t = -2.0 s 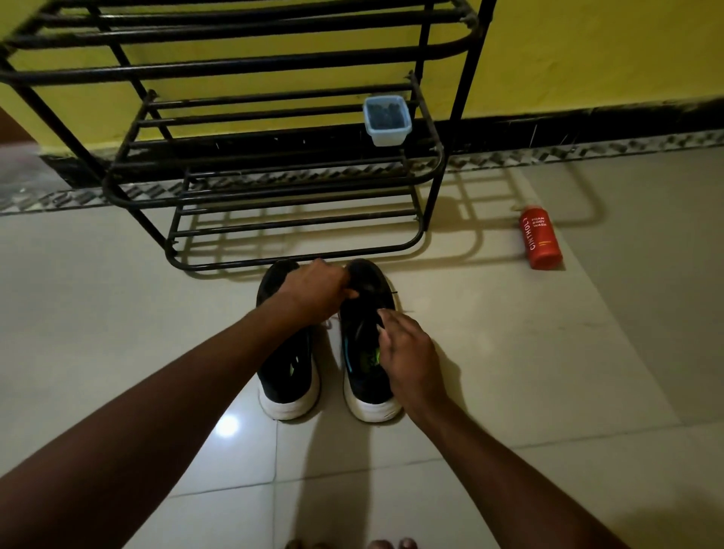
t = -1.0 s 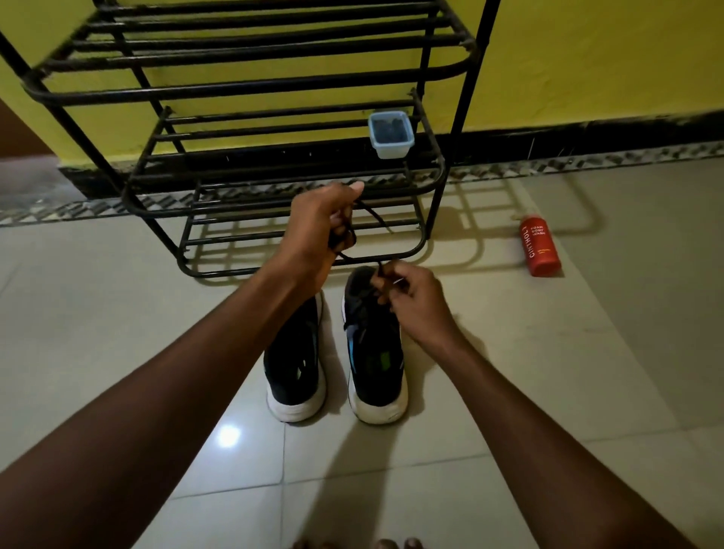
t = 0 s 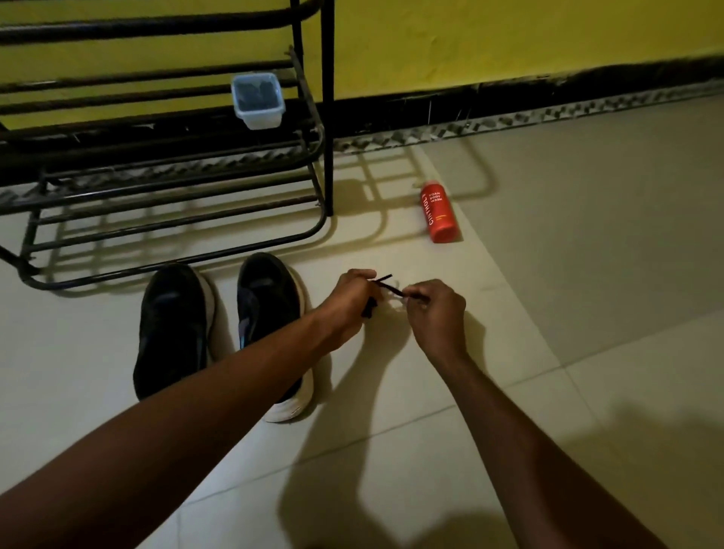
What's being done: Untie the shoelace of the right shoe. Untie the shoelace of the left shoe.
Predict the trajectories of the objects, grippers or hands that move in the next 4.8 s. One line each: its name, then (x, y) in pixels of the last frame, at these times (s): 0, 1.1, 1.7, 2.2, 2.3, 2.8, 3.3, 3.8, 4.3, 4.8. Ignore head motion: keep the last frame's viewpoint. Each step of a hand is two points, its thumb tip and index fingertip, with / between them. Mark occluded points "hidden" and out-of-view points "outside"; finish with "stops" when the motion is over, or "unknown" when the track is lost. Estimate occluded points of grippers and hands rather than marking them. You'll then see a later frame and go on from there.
black shoelace: (173, 320) (173, 320) (174, 333) (174, 344) (177, 348) (163, 344) (157, 343) (141, 368) (121, 437) (121, 433)
left hand: (373, 300)/(376, 279) (350, 311)/(359, 281) (219, 325)/(220, 293) (147, 370)/(154, 334) (149, 374)/(159, 342) (142, 347)/(141, 341) (130, 355)/(141, 337) (117, 362)/(108, 358) (157, 354)/(157, 331) (150, 337)/(153, 324)
right hand: (411, 298)/(405, 291) (400, 320)/(396, 304) (253, 316)/(247, 301) (179, 365)/(185, 332) (184, 364)/(186, 330) (192, 363)/(190, 329) (190, 361)/(188, 327) (193, 361)/(190, 322) (185, 362)/(188, 318) (182, 364)/(183, 323)

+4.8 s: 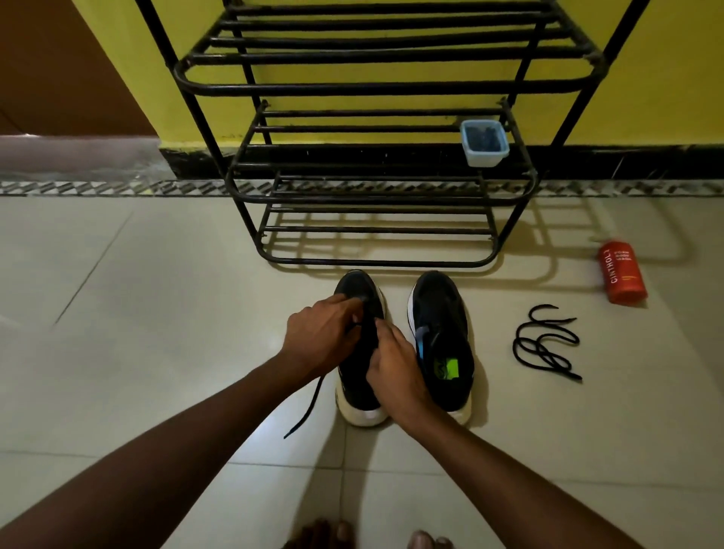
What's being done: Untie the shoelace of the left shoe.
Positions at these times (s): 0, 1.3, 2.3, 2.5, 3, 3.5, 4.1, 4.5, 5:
black shoelace: (317, 391) (326, 361) (331, 355) (329, 355) (324, 325) (350, 319) (357, 315) (393, 303) (382, 311)
left hand: (360, 320)/(361, 310) (363, 303)/(369, 309) (357, 294)/(358, 297) (348, 306)/(348, 307) (279, 278)/(290, 293) (358, 337)/(351, 308) stops
right hand: (374, 350)/(378, 316) (377, 350)/(384, 314) (379, 350)/(388, 313) (376, 349)/(386, 313) (381, 352)/(378, 309) (371, 315)/(368, 316) (368, 296)/(374, 305) (421, 262)/(411, 277) (392, 315)/(395, 314)

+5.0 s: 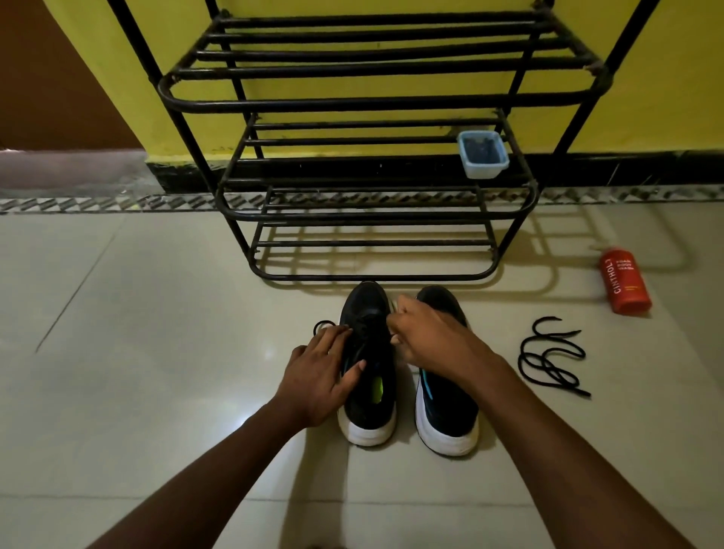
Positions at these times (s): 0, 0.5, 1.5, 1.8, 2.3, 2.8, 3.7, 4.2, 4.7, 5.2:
black shoelace: (382, 331) (396, 331) (382, 328) (356, 319) (328, 337) (358, 326) (359, 328) (372, 321) (381, 320) (386, 319)
left hand: (361, 358)/(352, 330) (365, 358)/(366, 329) (368, 333)/(357, 328) (355, 295)/(355, 310) (341, 269)/(342, 283) (345, 314)/(356, 316) (361, 363)/(356, 318) stops
right hand: (393, 335)/(396, 335) (412, 338)/(411, 314) (386, 369)/(386, 339) (389, 374)/(388, 341) (393, 386)/(393, 341) (391, 382)/(392, 340) (369, 343)/(366, 325) (383, 316)/(380, 310) (385, 312)/(396, 325) (392, 301)/(396, 304)

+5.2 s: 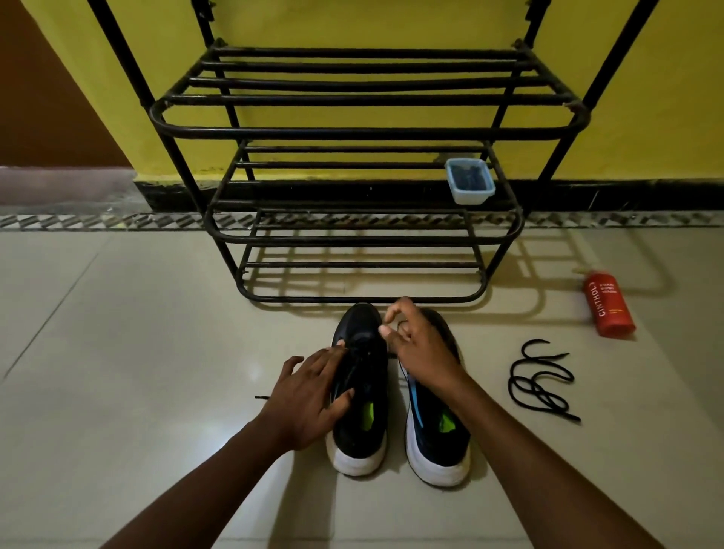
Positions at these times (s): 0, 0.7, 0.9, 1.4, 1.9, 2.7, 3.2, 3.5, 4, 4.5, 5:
black shoelace: (376, 343) (397, 337) (396, 343) (372, 342) (362, 351) (350, 350) (351, 358) (333, 355) (331, 360) (326, 343) (319, 364)
left hand: (351, 388)/(345, 342) (350, 388)/(343, 343) (357, 374)/(351, 345) (364, 352)/(364, 345) (350, 342)/(344, 337) (360, 329)/(361, 335) (349, 355)/(354, 350) (341, 331)/(345, 334) (344, 342)/(336, 342) (317, 315)/(316, 314) (320, 344)/(314, 327)
right hand: (382, 325)/(386, 328) (452, 279)/(444, 297) (404, 309)/(398, 319) (370, 380)/(375, 357) (376, 387)/(383, 348) (379, 396)/(390, 349) (379, 397)/(391, 350) (378, 396)/(388, 351) (375, 398)/(389, 352) (374, 399)/(387, 354) (365, 380)/(380, 339)

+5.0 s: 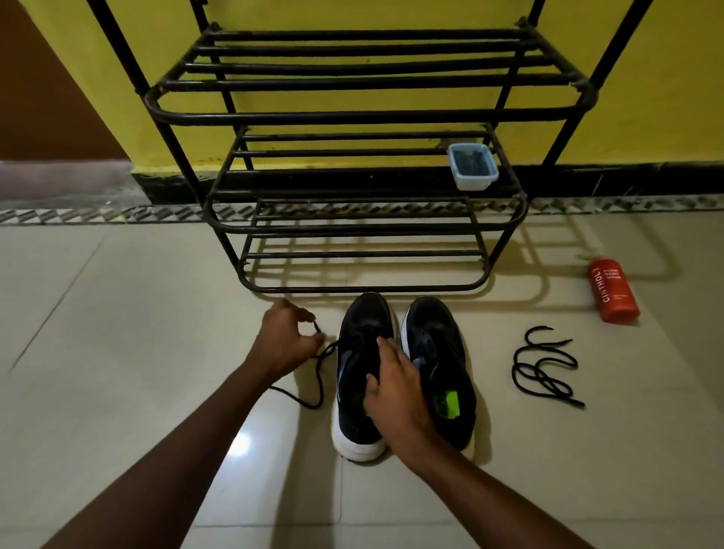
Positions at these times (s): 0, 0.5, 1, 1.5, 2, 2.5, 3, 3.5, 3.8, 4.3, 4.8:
black shoelace: (322, 353) (360, 335) (365, 331) (366, 332) (361, 332) (378, 319) (371, 333) (395, 331) (394, 325) (369, 335) (372, 333)
left hand: (323, 334)/(317, 317) (362, 391)/(354, 317) (364, 394)/(353, 320) (365, 394)/(354, 322) (363, 394)/(353, 322) (363, 395)/(352, 323) (364, 394)/(354, 323) (363, 394)/(352, 323) (363, 394)/(352, 324) (361, 337)/(369, 322) (354, 314)/(349, 314)
right hand: (369, 369)/(383, 328) (371, 342)/(365, 328) (370, 323)/(370, 321) (378, 340)/(368, 324) (371, 331)/(363, 329) (380, 304)/(377, 311) (377, 337)/(385, 342) (395, 284)/(400, 300) (397, 302)/(417, 315) (378, 359)/(379, 341) (380, 378)/(388, 341)

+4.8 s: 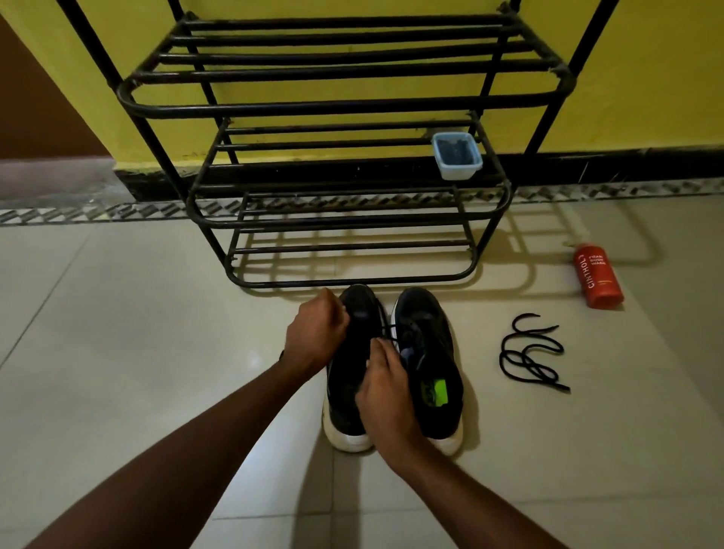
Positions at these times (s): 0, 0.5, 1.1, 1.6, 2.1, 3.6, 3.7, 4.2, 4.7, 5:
black shoelace: (360, 325) (352, 322) (328, 335) (341, 332) (318, 346) (356, 323) (357, 328) (365, 329) (385, 321) (387, 318)
left hand: (342, 307)/(337, 307) (338, 302)/(340, 303) (345, 311)/(339, 313) (343, 329)/(344, 320) (344, 311)/(335, 309) (363, 381)/(353, 320) stops
right hand: (369, 369)/(376, 332) (371, 375)/(380, 329) (369, 372)/(384, 328) (372, 371)/(387, 328) (352, 365)/(358, 338) (365, 314)/(366, 316) (361, 327)/(365, 331) (367, 330)/(375, 332) (380, 294)/(383, 302) (385, 291)/(388, 300)

